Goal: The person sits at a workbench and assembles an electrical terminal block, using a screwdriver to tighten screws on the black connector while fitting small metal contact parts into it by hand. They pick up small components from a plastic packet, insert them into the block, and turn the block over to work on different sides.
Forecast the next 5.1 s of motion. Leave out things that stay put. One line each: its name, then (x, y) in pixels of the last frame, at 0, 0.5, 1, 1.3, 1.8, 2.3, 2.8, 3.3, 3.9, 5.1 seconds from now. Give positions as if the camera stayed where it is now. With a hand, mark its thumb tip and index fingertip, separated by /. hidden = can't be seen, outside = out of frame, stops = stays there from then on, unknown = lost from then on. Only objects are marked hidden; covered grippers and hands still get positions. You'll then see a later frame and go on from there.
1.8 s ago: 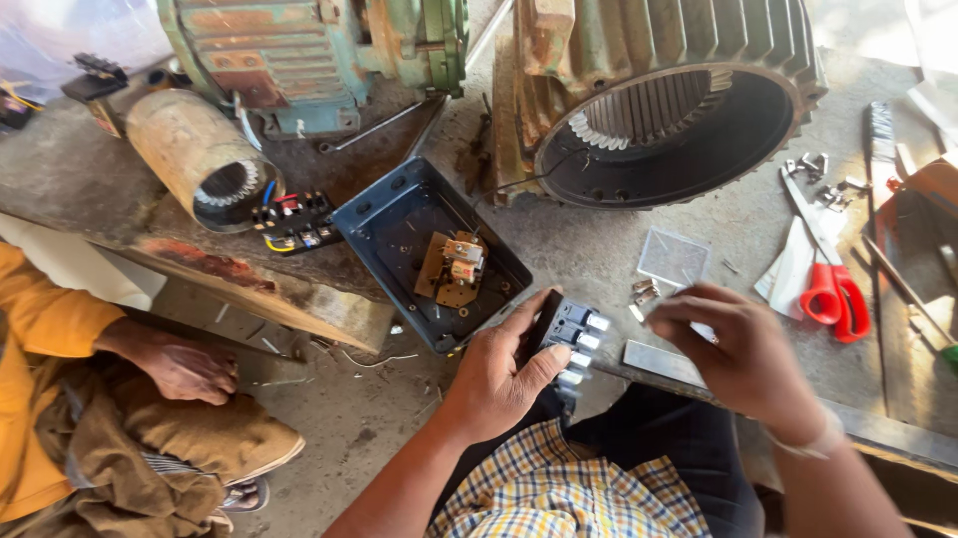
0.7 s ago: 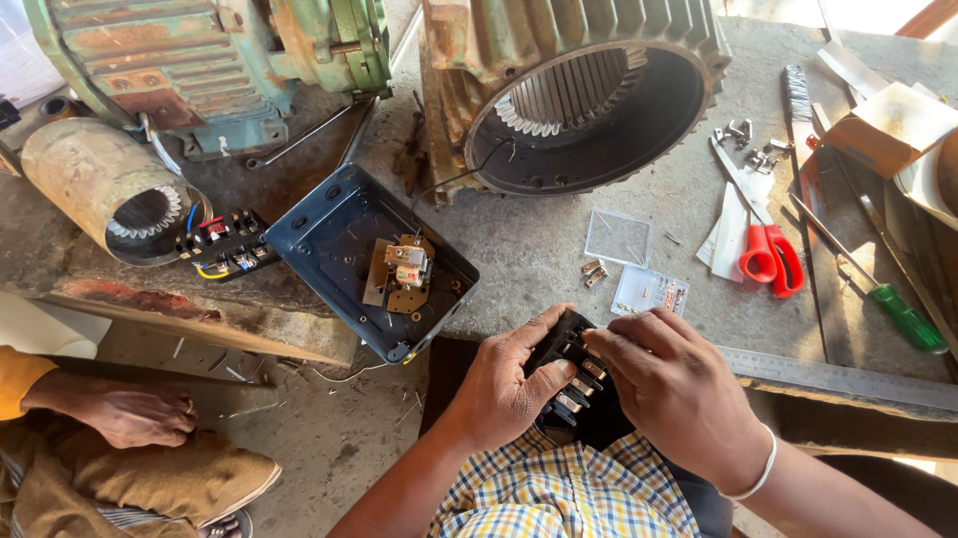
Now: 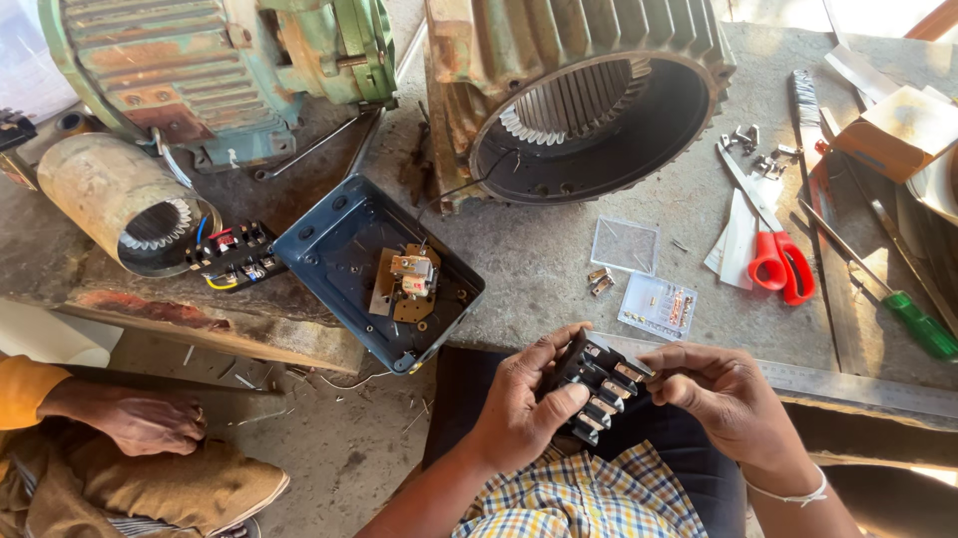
black terminal block: (599, 389) (616, 391) (613, 399) (624, 421) (561, 317) (570, 310) (561, 307) (556, 307) (551, 307) (547, 306)
left hand: (580, 390)/(587, 330) (582, 415)/(612, 375) (586, 407)/(620, 441) (601, 415)/(643, 416) (557, 362)/(566, 340) (570, 350)/(576, 336) (564, 346)/(562, 328) (570, 343)/(568, 326) (565, 344)/(563, 330) (558, 344)/(554, 322)
right hand: (666, 385)/(642, 362) (665, 360)/(655, 364) (661, 385)/(647, 374) (652, 376)/(643, 380) (669, 368)/(651, 358) (627, 370)/(616, 360) (591, 359)/(597, 341) (588, 346)/(592, 331) (586, 348)/(591, 331) (583, 356)/(583, 328)

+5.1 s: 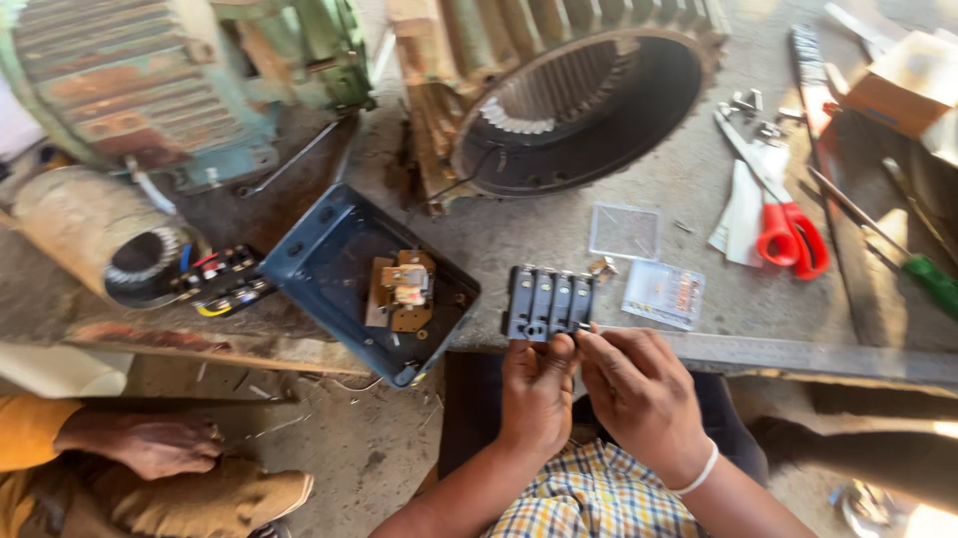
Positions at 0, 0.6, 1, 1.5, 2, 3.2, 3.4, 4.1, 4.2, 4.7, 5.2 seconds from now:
green-handled screwdriver: (900, 251) (903, 257) (920, 224) (780, 365) (738, 366) (687, 402) (690, 381) (726, 372) (735, 380) (696, 409) (676, 426)
left hand: (563, 342)/(556, 319) (556, 319)/(559, 305) (558, 319)/(557, 306) (565, 321)/(563, 305) (568, 322)/(566, 308) (571, 322)/(569, 306) (571, 324)/(568, 305) (564, 330)/(563, 313) (556, 335)/(553, 311) (561, 339)/(558, 321) (551, 337)/(548, 315)
right hand: (589, 356)/(586, 328) (902, 258)/(935, 251) (907, 262)/(938, 249) (802, 393)/(832, 355) (779, 376)/(822, 340) (783, 437)/(733, 389) (757, 411)/(793, 331) (804, 409)/(829, 373) (788, 414)/(816, 394) (718, 437)/(731, 408) (691, 461)/(704, 420)

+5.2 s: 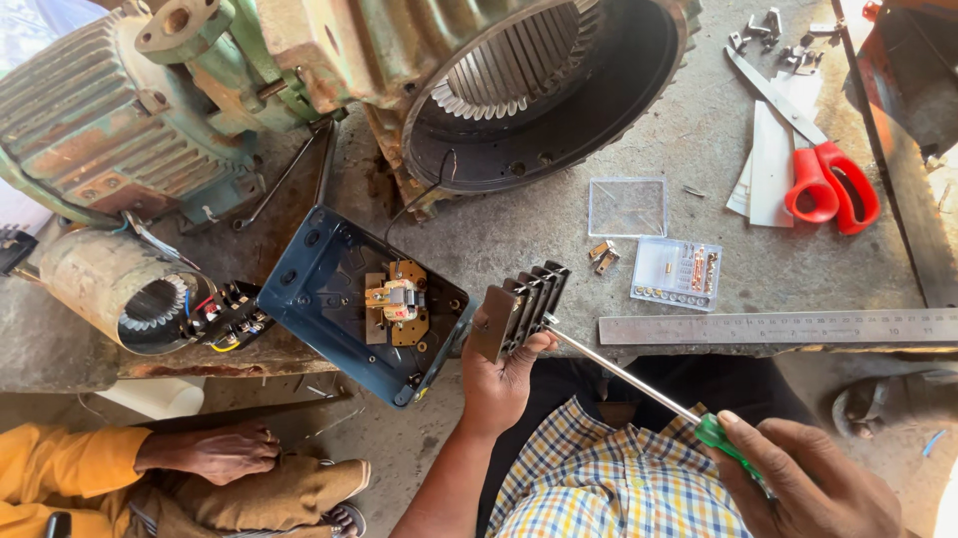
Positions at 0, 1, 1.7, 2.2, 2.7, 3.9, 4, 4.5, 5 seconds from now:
right hand: (719, 456)/(730, 412) (702, 455)/(733, 420) (712, 457)/(725, 412) (710, 456)/(725, 410) (695, 457)/(710, 408) (700, 461)/(715, 427) (695, 443)/(704, 437) (702, 464)/(703, 409) (706, 468)/(703, 413)

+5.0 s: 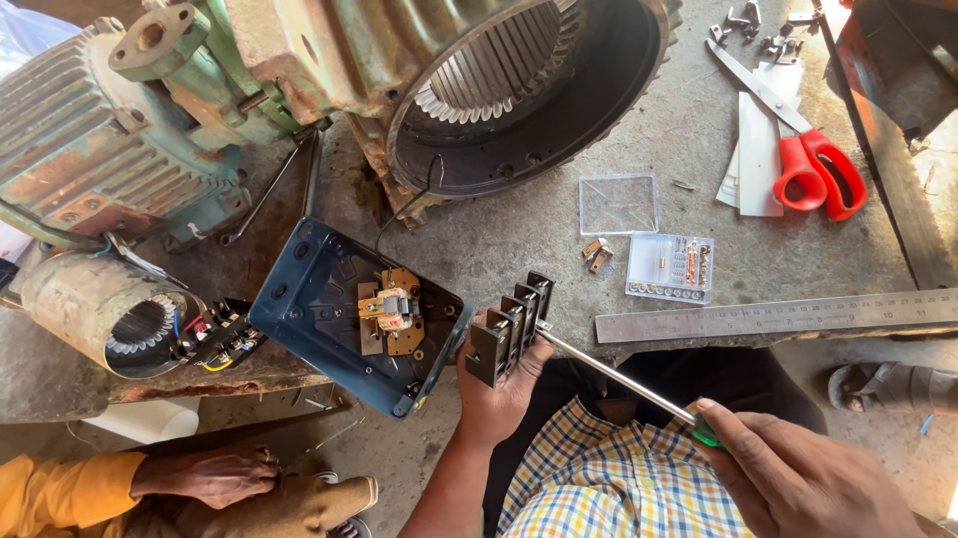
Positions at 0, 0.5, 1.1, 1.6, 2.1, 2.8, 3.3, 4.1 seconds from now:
black terminal block: (509, 327) (510, 329) (519, 320) (526, 307) (576, 343) (578, 341) (565, 352) (560, 355)
green-handled screwdriver: (693, 420) (687, 426) outside (930, 160) stops
small metal contact piece: (599, 262) (599, 262) (599, 262) (599, 262) (647, 250) (588, 331) (556, 340) (543, 338)
left hand: (549, 345)/(534, 326) (550, 348)/(529, 326) (547, 342)/(526, 320) (546, 340)/(514, 302) (546, 355)/(546, 337) (561, 355)/(583, 348) (544, 352)/(530, 358) (549, 352)/(536, 358)
right hand: (710, 461)/(704, 406) (694, 456)/(692, 410) outside (637, 264)/(629, 242) (647, 247)/(659, 241) (608, 336)/(589, 319) (586, 349)/(561, 341) (572, 371)/(547, 339)

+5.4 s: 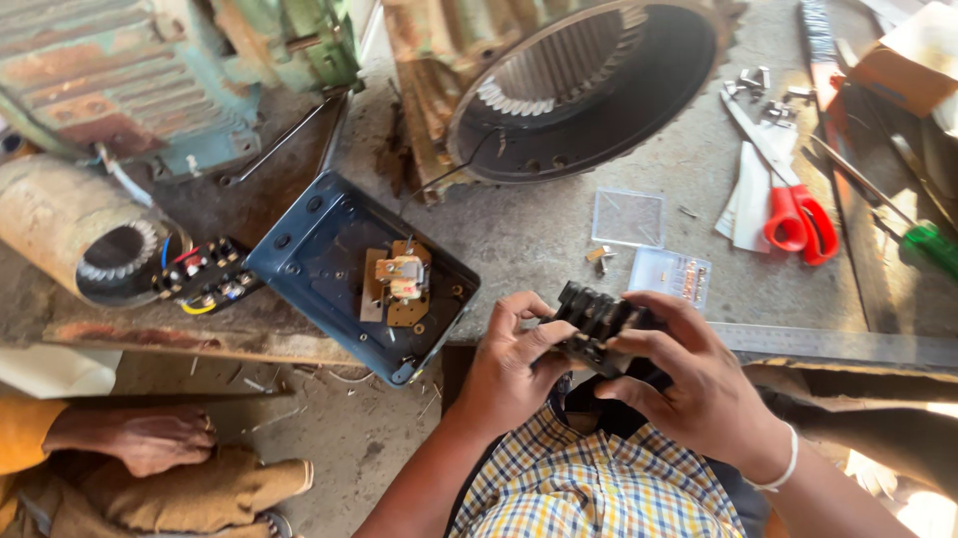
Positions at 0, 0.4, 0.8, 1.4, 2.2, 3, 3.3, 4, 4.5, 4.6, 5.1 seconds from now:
black terminal block: (596, 326) (558, 294) (563, 292) (565, 294) (560, 292) (542, 277) (541, 276) (548, 289) (553, 291) (559, 296) (553, 340)
green-handled screwdriver: (903, 218) (903, 218) (903, 218) (903, 218) (903, 218) (903, 218) (903, 218) (903, 218) (919, 228) (922, 225) (804, 289)
small metal screw: hidden hidden hidden hidden (649, 298) (548, 309) hidden hidden hidden hidden hidden
left hand: (579, 362)/(575, 328) (554, 341)/(549, 302) (554, 335)/(558, 306) (555, 337)/(556, 317) (540, 330)/(548, 315) (530, 321)/(539, 311) (530, 318)/(539, 312) (516, 314)/(537, 310) (520, 319)/(536, 317) (526, 324)/(538, 323) (517, 360)/(541, 356)
right hand: (604, 400)/(615, 339) (711, 263)/(700, 244) (679, 308)/(642, 281) (670, 321)/(621, 286) (654, 310)/(649, 286) (559, 337)/(555, 310) (560, 338)/(547, 301) (609, 324)/(622, 301) (931, 247)/(957, 228) (909, 239)/(934, 218) (794, 358)/(786, 328)

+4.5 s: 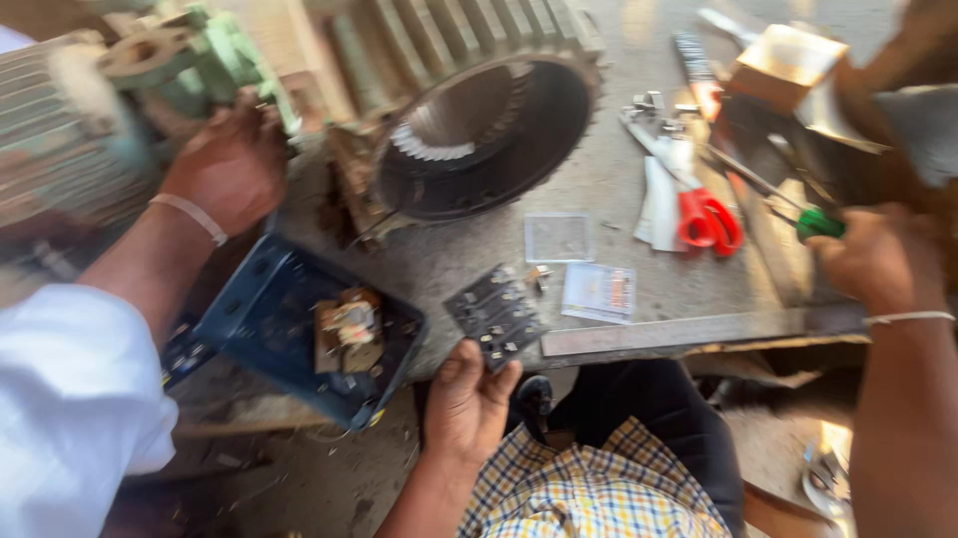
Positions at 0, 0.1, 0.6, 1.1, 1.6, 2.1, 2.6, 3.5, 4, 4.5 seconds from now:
black terminal block: (495, 315) (501, 319) (505, 362) (506, 358) (505, 359) (507, 360) (508, 360) (507, 360) (505, 363) (501, 350)
green-handled screwdriver: (799, 212) (797, 209) (705, 279) (582, 373) (582, 364) (496, 382) (428, 404) (532, 377) (542, 379) (633, 280)
left hand: (468, 346)/(484, 342) (474, 350)/(486, 348) (473, 387)/(497, 379) (478, 384)/(499, 379) (479, 385)/(499, 380) (480, 384)/(498, 384) (484, 385)/(498, 380) (482, 384)/(494, 378) (471, 378)/(491, 377) (488, 382)/(493, 376)
right hand: (815, 226)/(832, 207) (794, 222)/(810, 202) (704, 341)/(695, 316) (636, 365)/(623, 339) (678, 308)/(632, 340) (575, 393)/(574, 342) (526, 418)/(486, 363) (595, 379)/(610, 317) (600, 377)/(593, 335) (670, 278)/(680, 269)

